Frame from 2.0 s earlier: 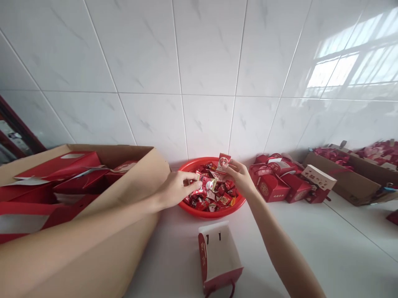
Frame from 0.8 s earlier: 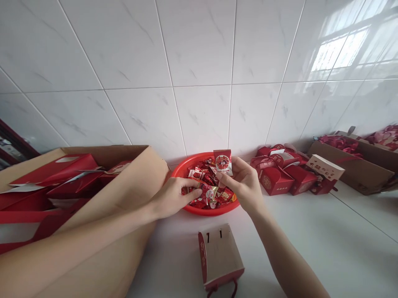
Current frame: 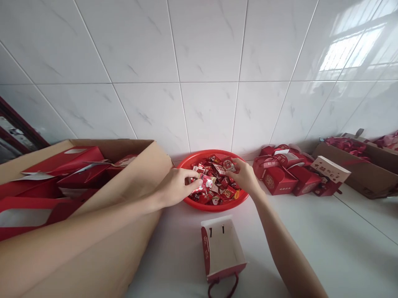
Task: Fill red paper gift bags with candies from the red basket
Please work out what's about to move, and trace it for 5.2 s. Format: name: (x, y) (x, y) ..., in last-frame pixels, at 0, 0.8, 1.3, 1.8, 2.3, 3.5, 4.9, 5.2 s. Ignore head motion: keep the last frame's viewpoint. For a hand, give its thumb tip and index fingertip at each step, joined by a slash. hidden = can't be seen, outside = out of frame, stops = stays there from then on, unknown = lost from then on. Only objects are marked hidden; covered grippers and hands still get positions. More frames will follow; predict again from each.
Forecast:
bunch of red and white wrapped candies: (204, 182) (202, 181) (203, 184) (204, 185) (204, 182) (202, 181) (201, 178) (199, 174)
left hand: (203, 181)/(201, 184) (201, 181)/(194, 191) (202, 184)/(197, 191) (202, 185)/(196, 192) (201, 182)/(194, 190) (200, 182)/(193, 191) (199, 178)/(194, 185) (197, 172)/(191, 181)
right hand: (227, 171)/(227, 165) (230, 195)/(223, 195) (225, 198)/(216, 196) (216, 206)/(209, 202) (215, 193)/(215, 187) (233, 194)/(225, 194) (204, 200)/(196, 202) (196, 196)/(189, 198)

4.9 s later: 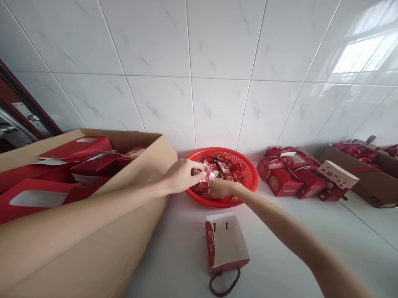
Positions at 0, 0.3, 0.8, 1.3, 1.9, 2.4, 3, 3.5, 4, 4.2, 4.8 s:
left hand: (205, 173)/(201, 180) (204, 167)/(198, 175) (203, 163)/(198, 172) (202, 166)/(197, 174) (202, 167)/(196, 175) (205, 165)/(198, 174) (206, 165)/(197, 174) (205, 166)/(196, 174) (206, 164)/(200, 173) stops
right hand: (208, 195)/(200, 197) (200, 191)/(193, 192) (205, 181)/(201, 176) (203, 196)/(196, 186) (208, 183)/(199, 176) (200, 191)/(202, 192) (201, 183)/(197, 179) (202, 195)/(201, 195) (200, 188)/(195, 186) (200, 194)/(195, 191) (198, 184)/(198, 184)

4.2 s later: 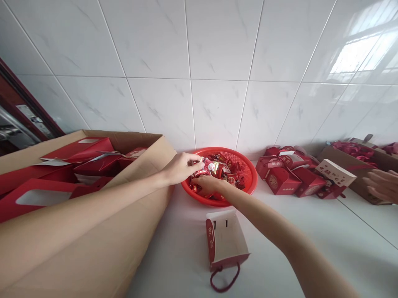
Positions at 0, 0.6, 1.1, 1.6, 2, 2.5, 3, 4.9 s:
red paper gift box with cord handles: (226, 240) (226, 240) (226, 240) (226, 240) (226, 240) (226, 240) (226, 240) (220, 233)
bunch of red and white wrapped candies: (209, 167) (207, 165) (211, 173) (222, 194) (216, 188) (222, 194) (216, 200) hidden
red candy packet with gold print: hidden hidden (226, 173) (245, 193) (232, 224) (230, 250) (230, 250) hidden
left hand: (206, 164)/(199, 172) (205, 163)/(201, 170) (211, 172)/(213, 167) (222, 194)/(226, 185) (217, 189)/(215, 184) (227, 199)/(225, 190) (224, 206)/(219, 203) (198, 217)/(211, 221)
right hand: (200, 193)/(195, 190) (198, 183)/(198, 183) (221, 168)/(218, 167) (230, 198)/(227, 191) (232, 226)/(225, 218) (229, 207)/(236, 204) (243, 231)/(239, 226) (239, 181)/(234, 181)

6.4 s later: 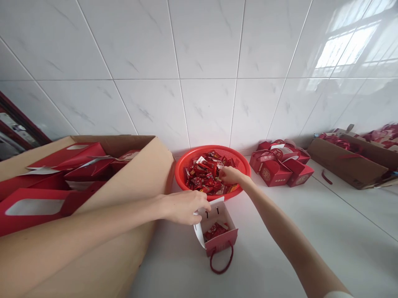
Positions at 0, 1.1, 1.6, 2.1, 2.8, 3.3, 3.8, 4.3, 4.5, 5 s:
right hand: (224, 179)/(220, 180) (225, 170)/(219, 167) (230, 172)/(227, 171) (232, 194)/(229, 190) (207, 187)/(213, 189) (213, 192)/(209, 190) unknown

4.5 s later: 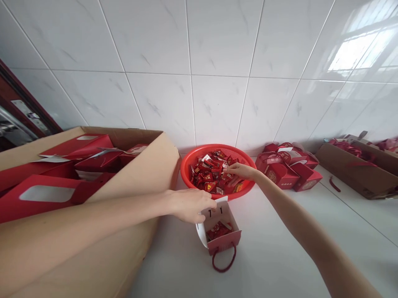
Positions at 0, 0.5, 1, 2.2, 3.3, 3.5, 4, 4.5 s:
red paper gift box with cord handles: (220, 226) (218, 227) hidden (225, 229) (226, 231) (224, 232) (222, 239) (220, 242)
small red wrapped candy: hidden (226, 175) (239, 207) hidden hidden hidden hidden hidden
left hand: (200, 217)/(207, 220) (201, 219)/(216, 216) unknown
right hand: (220, 171)/(223, 177) (223, 177)/(222, 174) (243, 211)/(235, 203) (239, 237)/(232, 229) (235, 225)/(231, 217) (230, 232)/(224, 224) (226, 237)/(222, 226) (226, 242)/(219, 232)

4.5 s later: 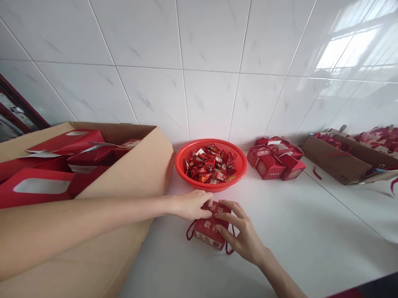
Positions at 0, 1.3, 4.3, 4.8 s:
red paper gift box with cord handles: (213, 225) (236, 216) (315, 166) (315, 166)
left hand: (210, 214)/(209, 210) (234, 193)/(234, 187) (200, 186)/(209, 188) (82, 142)/(89, 142)
right hand: (218, 225)/(212, 217) (232, 199)/(229, 193) (257, 170)/(254, 170) (221, 236)/(220, 239)

